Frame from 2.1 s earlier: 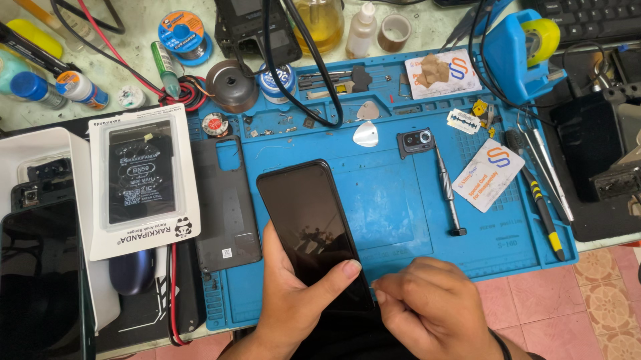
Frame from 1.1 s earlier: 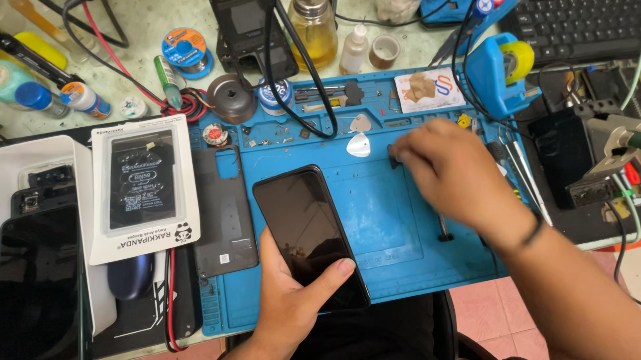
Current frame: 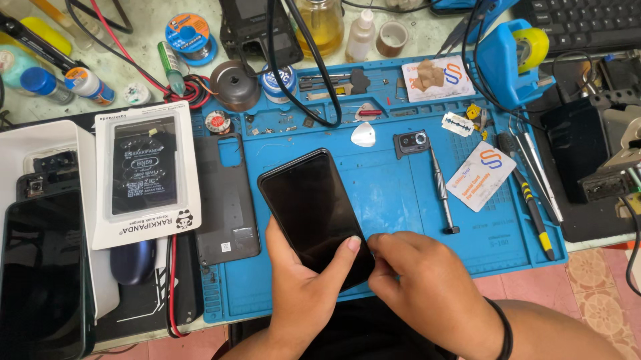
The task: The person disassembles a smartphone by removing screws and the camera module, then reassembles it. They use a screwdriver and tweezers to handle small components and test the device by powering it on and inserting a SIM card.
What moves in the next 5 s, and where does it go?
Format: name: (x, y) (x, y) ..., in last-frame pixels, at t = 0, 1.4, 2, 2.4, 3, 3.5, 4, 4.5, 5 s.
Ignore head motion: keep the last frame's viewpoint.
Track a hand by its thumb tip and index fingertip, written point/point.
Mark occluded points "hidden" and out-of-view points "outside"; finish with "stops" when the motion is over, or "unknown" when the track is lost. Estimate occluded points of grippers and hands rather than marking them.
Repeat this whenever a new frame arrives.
black smartphone: (316, 220) (316, 224) (316, 227) (321, 228) (325, 229) (329, 228) (337, 211) (339, 210) (342, 211)
left hand: (352, 243)/(304, 196) (349, 244)/(308, 201) (346, 247)/(309, 202) (352, 251)/(315, 200) (358, 254)/(318, 200) (345, 240)/(317, 194) (296, 240)/(325, 191) (309, 243)/(327, 194) (313, 244)/(330, 198)
right hand: (377, 263)/(370, 246) (396, 130)/(410, 117) (381, 286)/(369, 269) (383, 286)/(373, 274) (383, 289)/(375, 276) (386, 278)/(370, 245) (328, 261)/(368, 190) (336, 268)/(365, 189) (339, 265)/(360, 195)

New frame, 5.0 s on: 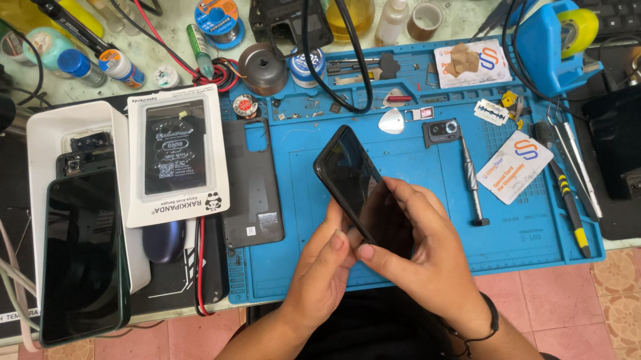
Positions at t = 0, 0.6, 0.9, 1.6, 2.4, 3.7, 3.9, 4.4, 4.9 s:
black smartphone: (367, 197) (354, 197) (357, 198) (372, 212) (360, 210) (354, 220) stops
left hand: (337, 230)/(353, 184) (346, 227)/(341, 176) (350, 225)/(347, 175) (368, 233)/(367, 188) (357, 227)/(343, 180) (383, 246)/(343, 178) (384, 248)/(344, 182) (386, 250)/(344, 180) (388, 251)/(347, 182)
right hand: (361, 252)/(385, 181) (369, 242)/(393, 179) (377, 236)/(394, 184) (391, 238)/(396, 193) (415, 264)/(404, 224) (406, 297)/(394, 256) (407, 299)/(396, 258) (409, 301)/(397, 262) (406, 300)/(400, 267)

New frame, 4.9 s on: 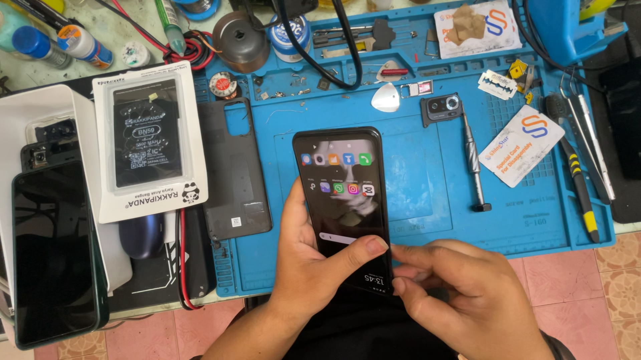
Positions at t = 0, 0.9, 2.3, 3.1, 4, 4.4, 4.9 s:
black smartphone: (344, 210) (357, 192) (357, 184) (350, 180) (351, 204) (350, 206) (359, 214)
left hand: (380, 241)/(335, 165) (329, 216)/(331, 182) (336, 220)/(338, 191) (333, 215)/(329, 172) (385, 241)/(343, 163) (386, 243)/(344, 165) (393, 255)/(354, 160)
right hand: (400, 290)/(394, 256) (351, 252)/(399, 169) (351, 239)/(391, 161) (361, 249)/(390, 168) (416, 284)/(400, 250) (412, 287)/(402, 253) (410, 293)/(404, 241)

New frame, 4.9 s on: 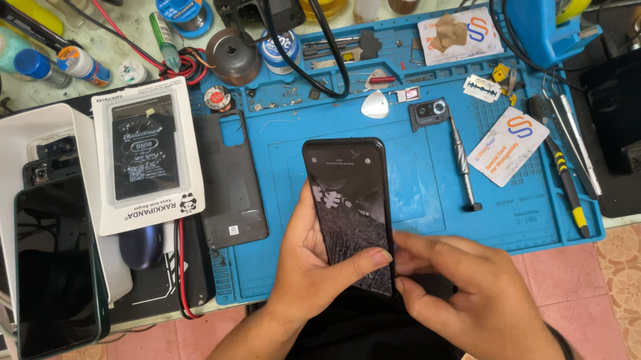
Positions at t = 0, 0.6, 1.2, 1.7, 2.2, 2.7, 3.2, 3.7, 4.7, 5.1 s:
black smartphone: (351, 216) (356, 210) (356, 206) (363, 207) (363, 212) (367, 208) (364, 220) (368, 221) (366, 209) (330, 215)
left hand: (385, 254)/(344, 164) (383, 237)/(342, 157) (370, 224)/(333, 145) (377, 227)/(342, 149) (376, 230)/(346, 151) (396, 248)/(325, 135) (391, 255)/(352, 155) (382, 261)/(374, 169) (381, 264)/(367, 137) (291, 188)/(368, 190)
right hand: (404, 292)/(396, 241) (410, 265)/(395, 210) (395, 255)/(383, 213) (402, 239)/(397, 193) (408, 227)/(412, 164) (414, 233)/(434, 183) (431, 241)/(437, 211) (442, 256)/(416, 223) (443, 250)/(406, 206) (368, 255)/(369, 199)

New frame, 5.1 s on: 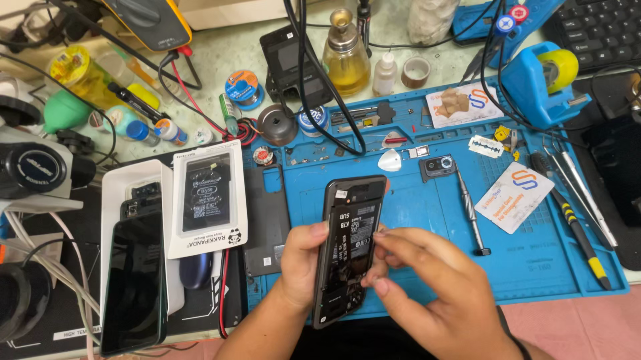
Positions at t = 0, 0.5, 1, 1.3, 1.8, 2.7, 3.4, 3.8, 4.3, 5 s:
black smartphone: (349, 250) (355, 261) (360, 271) (364, 277) (379, 282) (372, 266) (377, 269) (377, 270) stops
black camera module cover: (438, 167) (438, 167) (438, 167) (438, 167) (438, 167) (438, 167) (438, 167) (438, 167) (438, 167) (425, 180)
left hand: (318, 226)/(381, 231) (325, 232)/(397, 212) (340, 237)/(402, 246) (346, 236)/(404, 277) (371, 237)/(412, 277) (374, 301)/(389, 229) (380, 306)/(379, 224) (382, 307)/(378, 228) stops
right hand: (379, 285)/(379, 236) (384, 264)/(383, 232) (374, 248)/(367, 214) (384, 237)/(390, 200) (413, 243)/(418, 227) (429, 268)/(430, 241) (434, 266)/(427, 246) (435, 265)/(428, 247) (434, 261)/(428, 247) (434, 260)/(432, 251)

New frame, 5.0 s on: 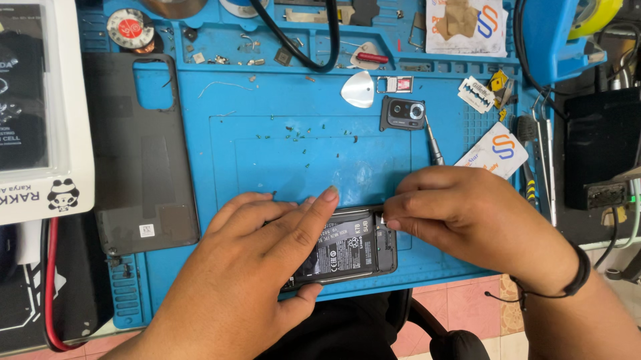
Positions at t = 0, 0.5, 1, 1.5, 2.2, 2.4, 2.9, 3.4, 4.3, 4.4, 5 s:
black smartphone: (317, 248) (315, 249) (314, 247) (313, 245) (313, 242) (314, 245) (314, 241) (316, 239) (338, 235) (344, 232) (409, 223)
left hand: (321, 296)/(331, 192) (317, 297)/(325, 192) (309, 291)/(325, 193) (310, 290)/(324, 193) (314, 290)/(320, 193) (315, 292)/(321, 194) (317, 289)/(317, 182) (305, 296)/(293, 186) (315, 285)/(320, 198) (315, 286)/(320, 195) (378, 307)/(382, 214)
right hand: (393, 231)/(392, 218) (398, 231)/(393, 220) (396, 229)/(394, 220) (398, 228)/(392, 221) (398, 229)/(398, 212) (398, 229)/(395, 211) (401, 221)/(393, 204) (416, 244)/(421, 221) (401, 245)/(415, 191) (411, 239)/(422, 186) (449, 266)/(453, 168)

